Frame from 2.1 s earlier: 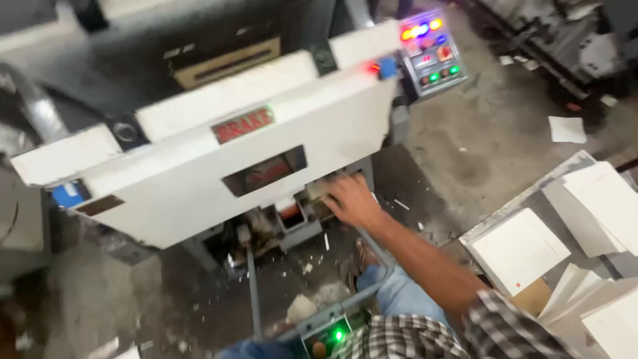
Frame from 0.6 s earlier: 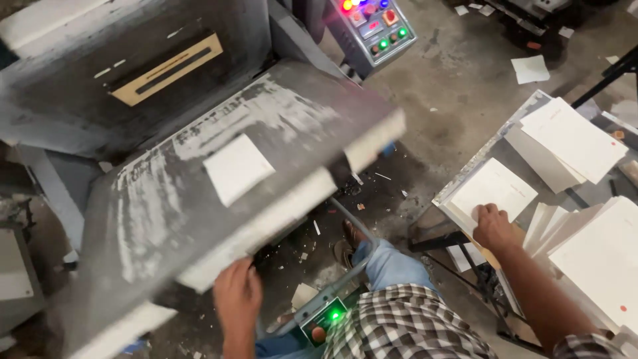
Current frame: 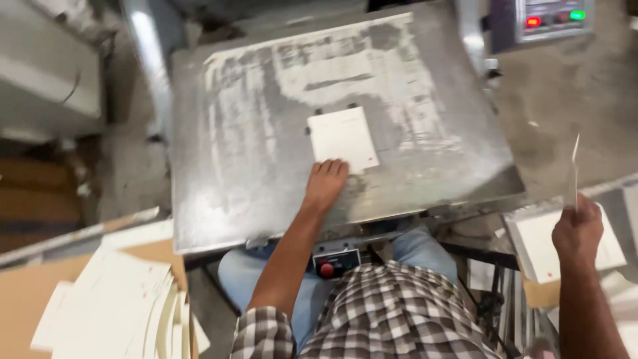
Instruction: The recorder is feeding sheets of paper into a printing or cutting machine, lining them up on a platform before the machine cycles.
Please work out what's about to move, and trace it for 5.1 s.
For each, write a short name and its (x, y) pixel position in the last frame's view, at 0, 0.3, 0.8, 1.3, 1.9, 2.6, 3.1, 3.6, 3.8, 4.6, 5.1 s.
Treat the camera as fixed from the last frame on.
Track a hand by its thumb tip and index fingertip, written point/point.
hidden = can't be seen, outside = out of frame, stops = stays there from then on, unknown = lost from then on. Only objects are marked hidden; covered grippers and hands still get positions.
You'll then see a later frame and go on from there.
white printed paper sheet: (343, 141) (256, 154) (88, 343) (114, 348) (113, 340) stops
white printed paper sheet: (576, 175) (382, 149) (332, 149) (333, 151) (336, 148) hidden hidden hidden hidden (342, 153) (44, 284)
white printed paper sheet: (553, 244) (553, 244) (553, 244) (553, 244) (553, 244) (553, 244) (565, 233) (558, 233) (562, 232) (512, 121) (346, 150)
left hand: (340, 176)/(344, 166) (238, 183)/(247, 168) outside/(108, 354) (158, 346)/(142, 341) (261, 340)/(246, 325) unknown
right hand: (565, 207)/(564, 202) (411, 182)/(399, 165) (364, 180)/(351, 166) (356, 187)/(350, 165) (333, 166)/(343, 139) (421, 181)/(428, 165) (519, 254)/(543, 237) (518, 255)/(531, 237) (528, 251)/(537, 235) (510, 174)/(502, 168) (367, 185)/(352, 168)

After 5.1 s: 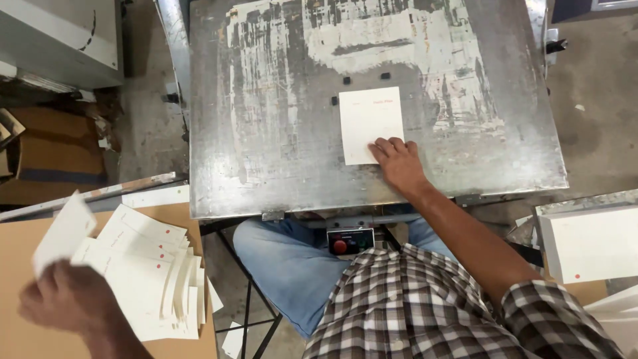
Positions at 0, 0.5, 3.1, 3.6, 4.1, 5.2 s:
white printed paper sheet: (64, 235) (131, 298) hidden (150, 298) (150, 298) hidden
white printed paper sheet: (371, 125) (367, 123) hidden (397, 95) (369, 136) (136, 308)
white printed paper sheet: (596, 244) (596, 244) (617, 233) (598, 242) (477, 117) (378, 135)
left hand: (71, 281)/(79, 273) (161, 297)/(151, 295) (256, 245)/(252, 231) (378, 148)/(374, 130) (327, 153)/(330, 148) (189, 294)/(179, 290)
right hand: (388, 163)/(374, 144) (383, 162)/(370, 143) (559, 247)/(574, 229) (628, 248)/(623, 245) (479, 161)/(468, 141) (375, 176)/(380, 146)

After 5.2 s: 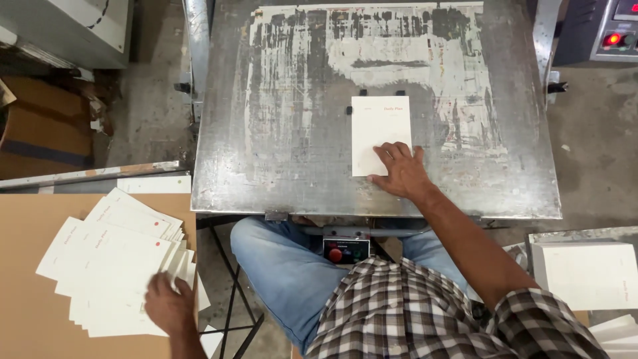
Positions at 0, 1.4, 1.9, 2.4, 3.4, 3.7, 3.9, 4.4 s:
white printed paper sheet: (381, 135) hidden hidden hidden (405, 140) (273, 162) (95, 196) (119, 287)
white printed paper sheet: (592, 277) (592, 277) (589, 259) (587, 260) (563, 144) (405, 144) (389, 138) (385, 137)
right hand: (373, 178)/(379, 149) (489, 193)/(508, 177) (537, 272)/(564, 255) (540, 273)/(558, 259) (566, 191)/(561, 176) (409, 182)/(403, 161) (401, 178)/(388, 158) (397, 176)/(385, 158)

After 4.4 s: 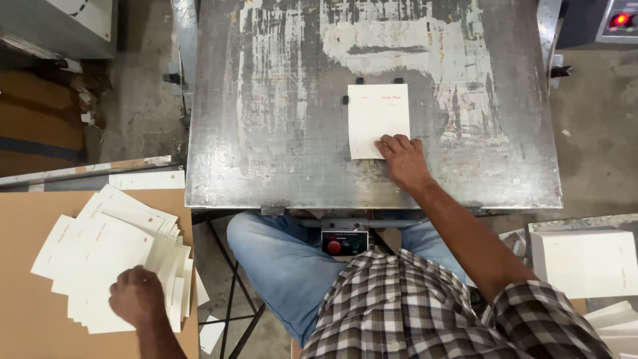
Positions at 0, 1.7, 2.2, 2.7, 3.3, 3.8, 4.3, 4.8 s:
white printed paper sheet: (115, 274) hidden hidden hidden (130, 275) (130, 275) (130, 275) hidden
white printed paper sheet: (379, 121) hidden hidden hidden (397, 127) (371, 151) (67, 268) (111, 294)
white printed paper sheet: (590, 263) (590, 263) (597, 248) (597, 253) (572, 260) (496, 126) (385, 129) (380, 130)
right hand: (392, 160)/(379, 142) (465, 185)/(476, 172) (534, 262)/(566, 249) (535, 266)/(556, 248) (595, 272)/(592, 265) (493, 173)/(489, 156) (397, 167)/(385, 148) (396, 166)/(383, 148)

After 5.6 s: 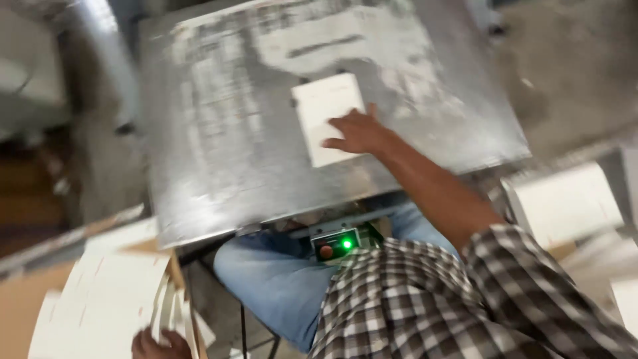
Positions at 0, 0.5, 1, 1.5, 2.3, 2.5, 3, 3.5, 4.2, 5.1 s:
white printed paper sheet: (330, 118) hidden hidden hidden (324, 115) (329, 123) (330, 163) (177, 218) (96, 351) hidden
white printed paper sheet: (568, 203) (568, 203) (557, 190) (557, 187) (557, 119) (439, 96) (370, 101) (319, 126) (319, 129) hidden
right hand: (323, 145)/(329, 121) (456, 161)/(467, 144) (507, 213)/(527, 194) (514, 209)/(526, 193) (557, 154)/(567, 138) (463, 135)/(461, 119) (405, 137)/(394, 120) (349, 157)/(332, 141) (318, 155)/(325, 125) (344, 106)/(348, 86)

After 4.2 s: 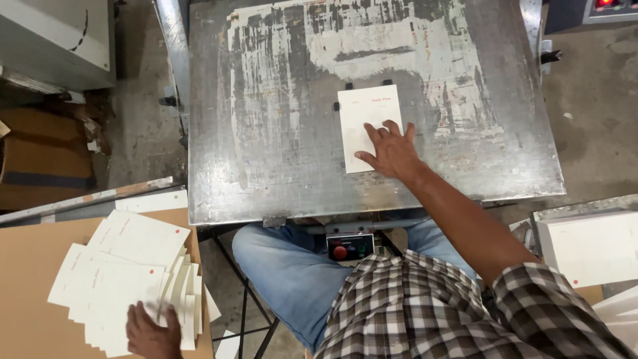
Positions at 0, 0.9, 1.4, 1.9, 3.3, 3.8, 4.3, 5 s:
white printed paper sheet: (125, 304) hidden hidden hidden (123, 286) (123, 286) (123, 286) hidden
white printed paper sheet: (371, 128) hidden hidden hidden (364, 142) (94, 234) (37, 286) (127, 296)
white printed paper sheet: (594, 250) (594, 250) (603, 224) (602, 225) (484, 109) (374, 109) (369, 110) (377, 107)
left hand: (173, 307)/(141, 303) (216, 274)/(204, 265) unknown
right hand: (358, 154)/(369, 125) (397, 110)/(405, 90) (536, 244)/(562, 234) (545, 244)/(560, 228) (480, 165)/(474, 144) (388, 154)/(374, 135) (387, 156)/(373, 138) (367, 151)/(373, 120)

